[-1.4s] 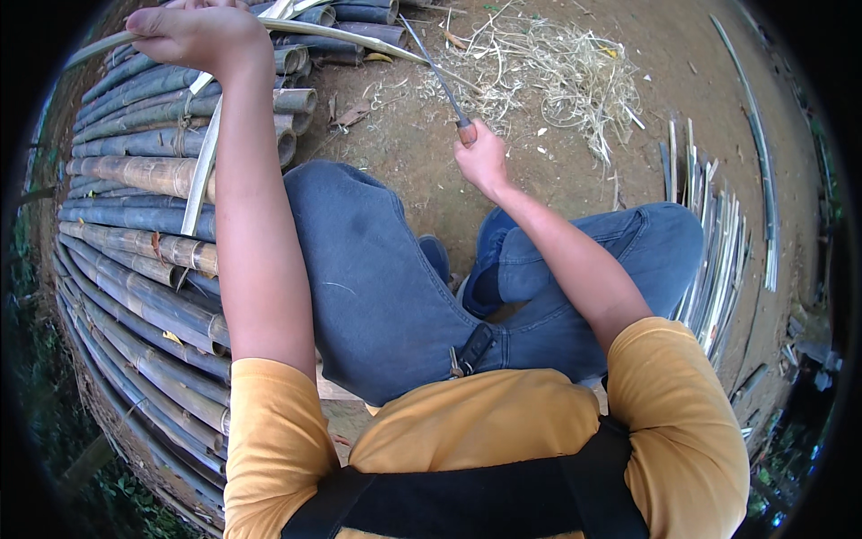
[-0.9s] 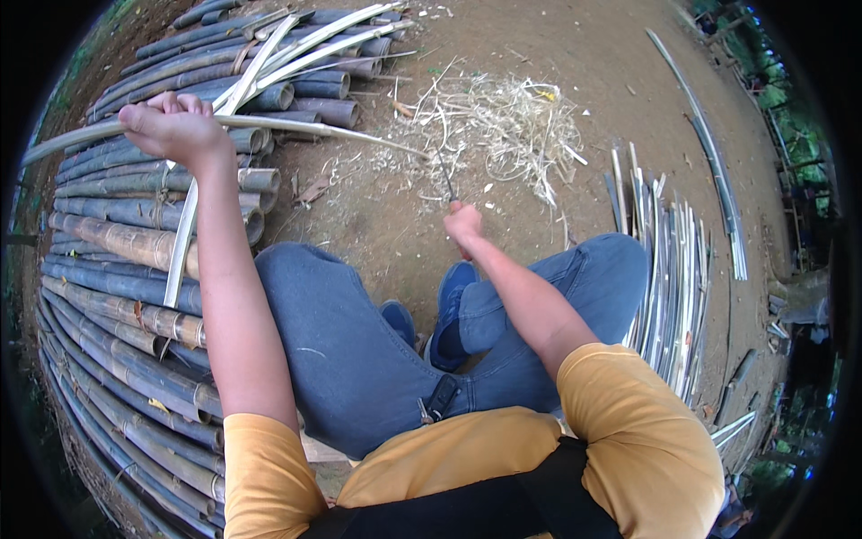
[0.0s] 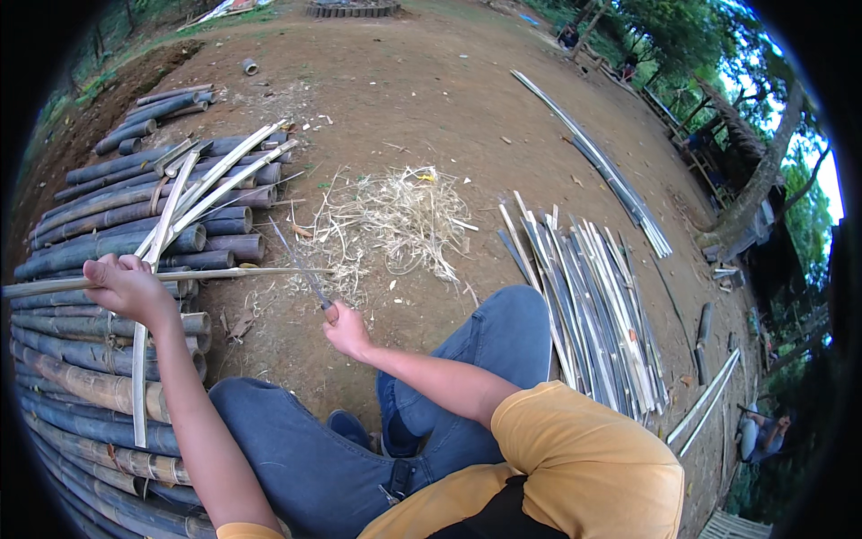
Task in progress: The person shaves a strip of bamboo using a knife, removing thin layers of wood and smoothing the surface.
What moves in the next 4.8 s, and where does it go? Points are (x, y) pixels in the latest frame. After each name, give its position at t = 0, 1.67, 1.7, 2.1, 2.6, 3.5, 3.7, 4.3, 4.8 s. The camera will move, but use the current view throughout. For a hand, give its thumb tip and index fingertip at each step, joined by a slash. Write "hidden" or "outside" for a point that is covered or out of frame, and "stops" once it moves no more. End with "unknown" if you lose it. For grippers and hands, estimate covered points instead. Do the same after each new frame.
knife with wooden handle: (312, 282) (330, 289) (325, 291) (341, 289) (313, 292) (356, 298) (336, 293) (347, 300) (329, 272)
long bamboo strip: (189, 275) (182, 279) (181, 281) (189, 280) (180, 275) (181, 278) (180, 280) (180, 290) (168, 287)
left hand: (85, 264)/(110, 273) (80, 260)/(98, 253) (80, 261)/(98, 253) (83, 253)/(103, 250) (80, 268)/(86, 258) (76, 274)/(83, 257) (69, 283)/(98, 264) (62, 309)/(94, 286) (61, 298)/(89, 276)
right hand: (327, 321)/(333, 319) (343, 311)/(348, 312) (340, 313)/(345, 314) (349, 317)/(354, 317) (334, 318)/(337, 318) (365, 312)/(371, 314) (347, 309)/(351, 312) (356, 316)/(361, 318) (331, 301)/(335, 299)

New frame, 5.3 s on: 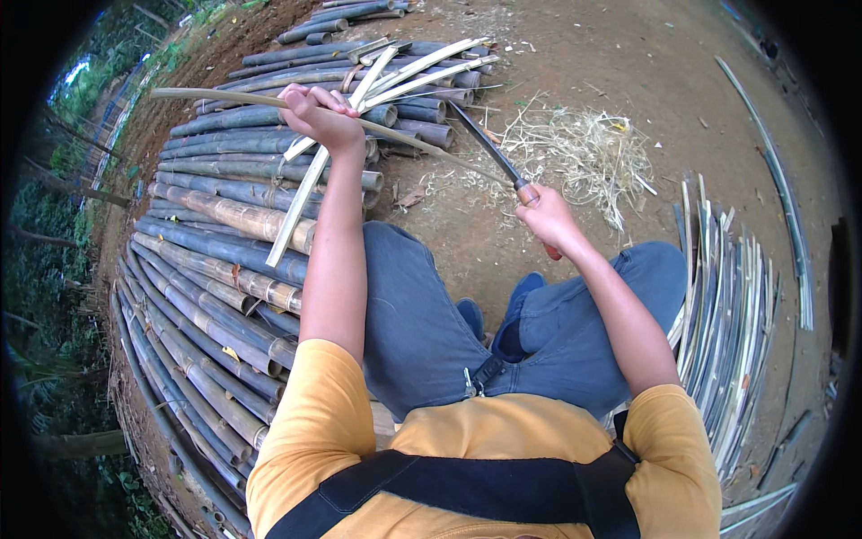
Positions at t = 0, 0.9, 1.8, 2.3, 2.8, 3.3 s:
knife with wooden handle: (508, 168) (431, 191) (502, 214) (506, 207) (524, 205) (520, 224)
long bamboo strip: (374, 129) (404, 124) (389, 131) (393, 123) stops
left hand: (278, 95)/(310, 90) (336, 72)/(351, 79) (309, 82)/(333, 90) (325, 64)/(332, 69) (321, 70)/(327, 78) (320, 73)/(327, 80)
right hand: (521, 210)/(529, 211) (493, 226)/(499, 223) (528, 241)/(529, 242) (531, 231)/(532, 234) (531, 232)/(536, 239) (522, 254)/(537, 252)

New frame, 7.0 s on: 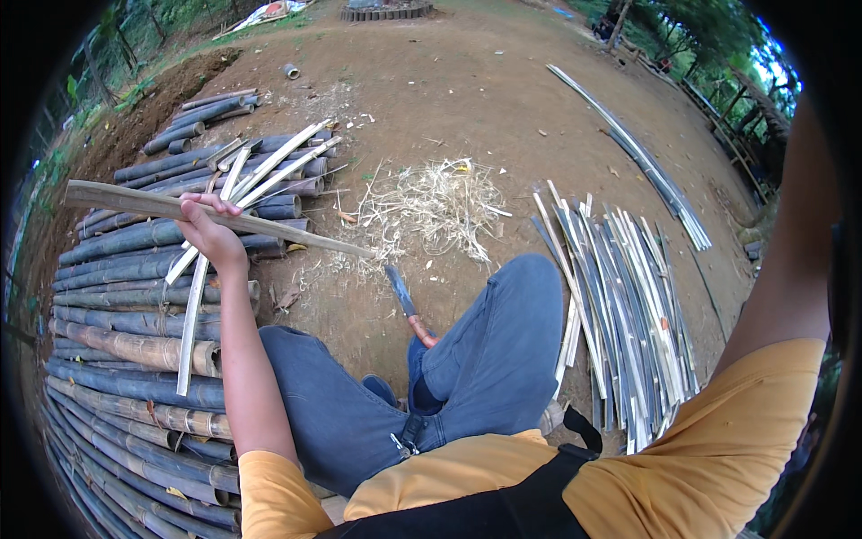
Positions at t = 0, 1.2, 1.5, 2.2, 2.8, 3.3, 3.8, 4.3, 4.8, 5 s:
knife with wooden handle: (408, 305) (408, 305) (408, 305) (406, 309) (405, 306) (403, 279) (402, 259) stops
long bamboo strip: (267, 228) (263, 226) (257, 224) (247, 230) (252, 232) (252, 227) (256, 230) stops
left hand: (182, 203)/(201, 198) (183, 202)/(201, 197) (189, 195)/(205, 190) (172, 204)/(188, 199) (171, 204)/(186, 199) (168, 208)/(185, 202) (167, 209)/(183, 205) stops
right hand: (722, 12)/outside outside unknown

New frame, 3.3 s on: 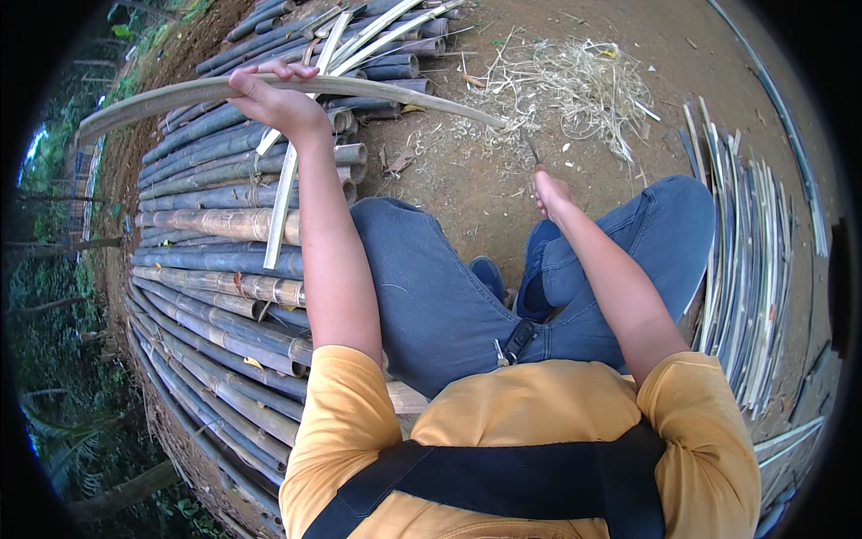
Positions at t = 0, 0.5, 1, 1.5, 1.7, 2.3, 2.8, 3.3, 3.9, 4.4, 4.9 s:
knife with wooden handle: (536, 160) (539, 137) stops

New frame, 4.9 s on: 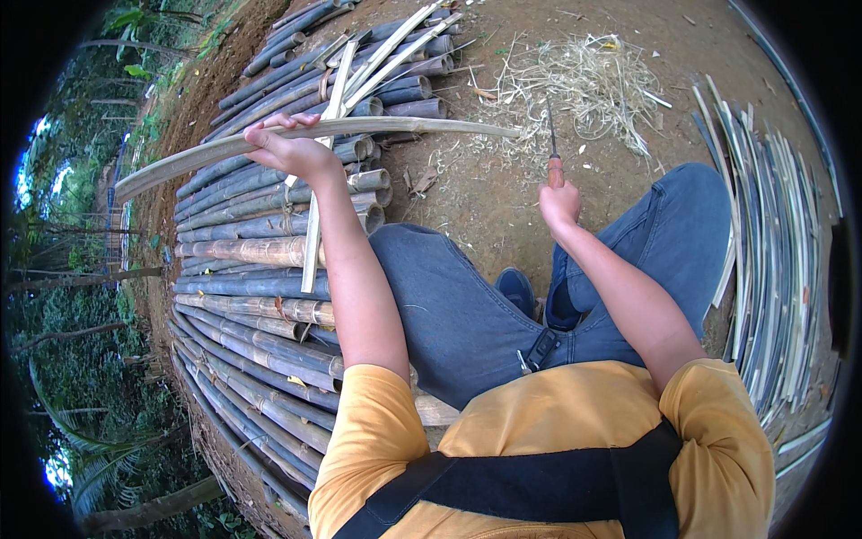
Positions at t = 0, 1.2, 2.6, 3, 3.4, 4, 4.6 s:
knife with wooden handle: (554, 147) (554, 147) (458, 138) (466, 132) (506, 136) (550, 168) (558, 190)
long bamboo strip: (358, 125) (357, 126) (337, 125) (332, 127) (348, 118) (349, 128) (350, 111)
left hand: (243, 138)/(263, 124) (239, 148)/(263, 126) (255, 121)/(275, 113) (250, 120)/(273, 108) (260, 109)/(271, 104) (256, 128)/(269, 120) (291, 97)/(288, 92)
right hand: (545, 187)/(550, 191) (545, 188)/(552, 191) (486, 191)/(493, 184) (492, 182)/(498, 176) (523, 169)/(529, 170) (557, 194)/(567, 199) (565, 221)/(570, 207)

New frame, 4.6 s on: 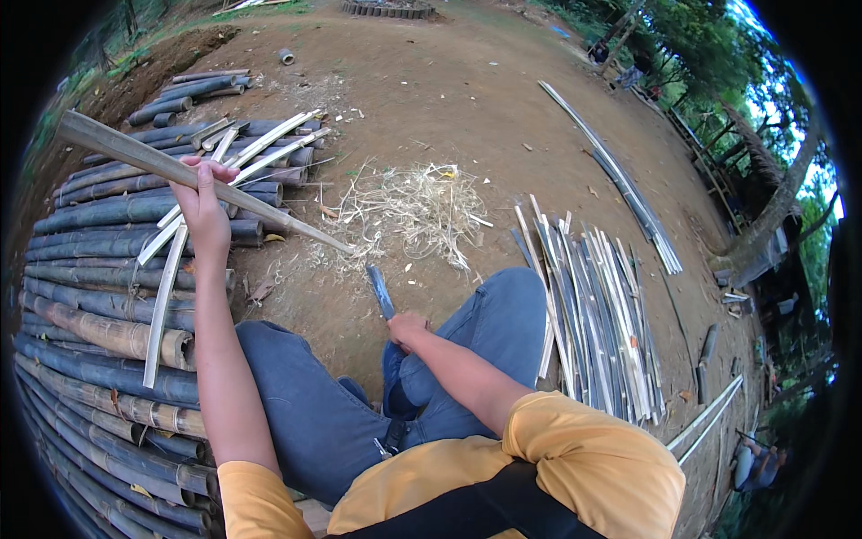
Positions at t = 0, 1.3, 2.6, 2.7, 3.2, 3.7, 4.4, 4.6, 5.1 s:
long bamboo strip: (242, 199) (421, 142) (571, 315) hidden hidden hidden hidden hidden hidden
left hand: (202, 165)/(199, 158) (268, 156)/(273, 133) (270, 169)/(274, 165) (283, 177)/(283, 177) (276, 170)/(227, 136) (333, 170)/(337, 141) (230, 150)/(299, 104) (207, 163)/(269, 119) (337, 179)/(337, 164)
right hand: (393, 331)/(396, 319) (453, 101)/(458, 89) (583, 348)/(579, 346) (593, 338)/(589, 338) (432, 176)/(452, 144) (347, 137)/(309, 143) (342, 167)/(357, 148) (302, 211)/(302, 172) (270, 249)/(261, 226)

